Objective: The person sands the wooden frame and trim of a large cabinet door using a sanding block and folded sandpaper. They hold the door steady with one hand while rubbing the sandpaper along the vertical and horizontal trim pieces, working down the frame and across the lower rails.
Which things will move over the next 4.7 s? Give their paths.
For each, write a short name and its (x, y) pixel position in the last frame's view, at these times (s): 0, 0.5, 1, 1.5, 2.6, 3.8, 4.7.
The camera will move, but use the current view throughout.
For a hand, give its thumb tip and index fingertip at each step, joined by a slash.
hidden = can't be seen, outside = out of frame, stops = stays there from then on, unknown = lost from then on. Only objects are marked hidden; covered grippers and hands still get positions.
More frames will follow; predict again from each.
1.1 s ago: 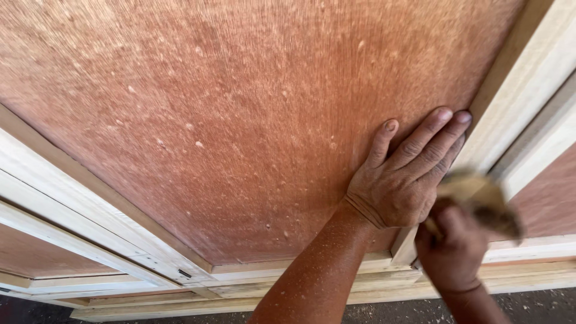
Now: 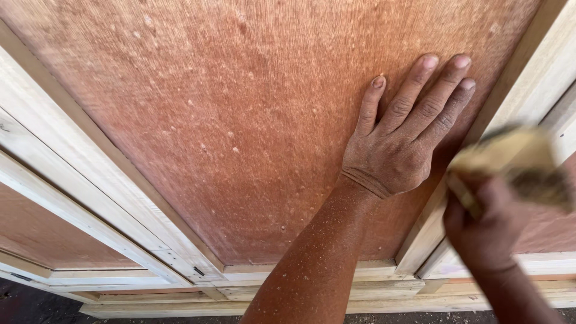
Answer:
folded black and tan sandpaper: (508, 167) (490, 186) (444, 236) (442, 249) (424, 264) (564, 34) (418, 266)
left hand: (421, 119)/(470, 80) (436, 118)/(476, 80) (461, 116)/(499, 81) (455, 117)/(510, 79) (456, 120)/(499, 89) (425, 133)/(446, 98) (458, 82)/(493, 37)
right hand: (457, 193)/(459, 188) (444, 185)/(457, 180) (420, 233)/(422, 228) (416, 237)/(416, 239) (408, 257)/(408, 252) (513, 67)/(528, 45) (401, 270)/(405, 256)

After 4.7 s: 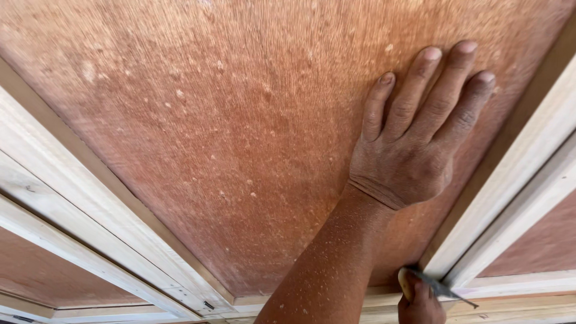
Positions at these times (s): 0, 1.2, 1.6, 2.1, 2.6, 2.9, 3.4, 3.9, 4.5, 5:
folded black and tan sandpaper: (423, 282) outside outside outside outside outside outside outside (505, 228) (496, 247)
left hand: (455, 112)/(485, 73) (423, 135)/(445, 103) (521, 60)/(559, 11) (540, 73)/outside (528, 83)/outside (534, 83)/outside (521, 89)/(572, 25) (508, 134)/(553, 82) (512, 171)/(539, 123) (514, 172)/(554, 144)
right hand: (406, 287)/(410, 272) outside outside (547, 153)/(543, 140) outside outside outside (556, 152)/(557, 152) (481, 234)/(479, 234) (474, 252)/(473, 252)

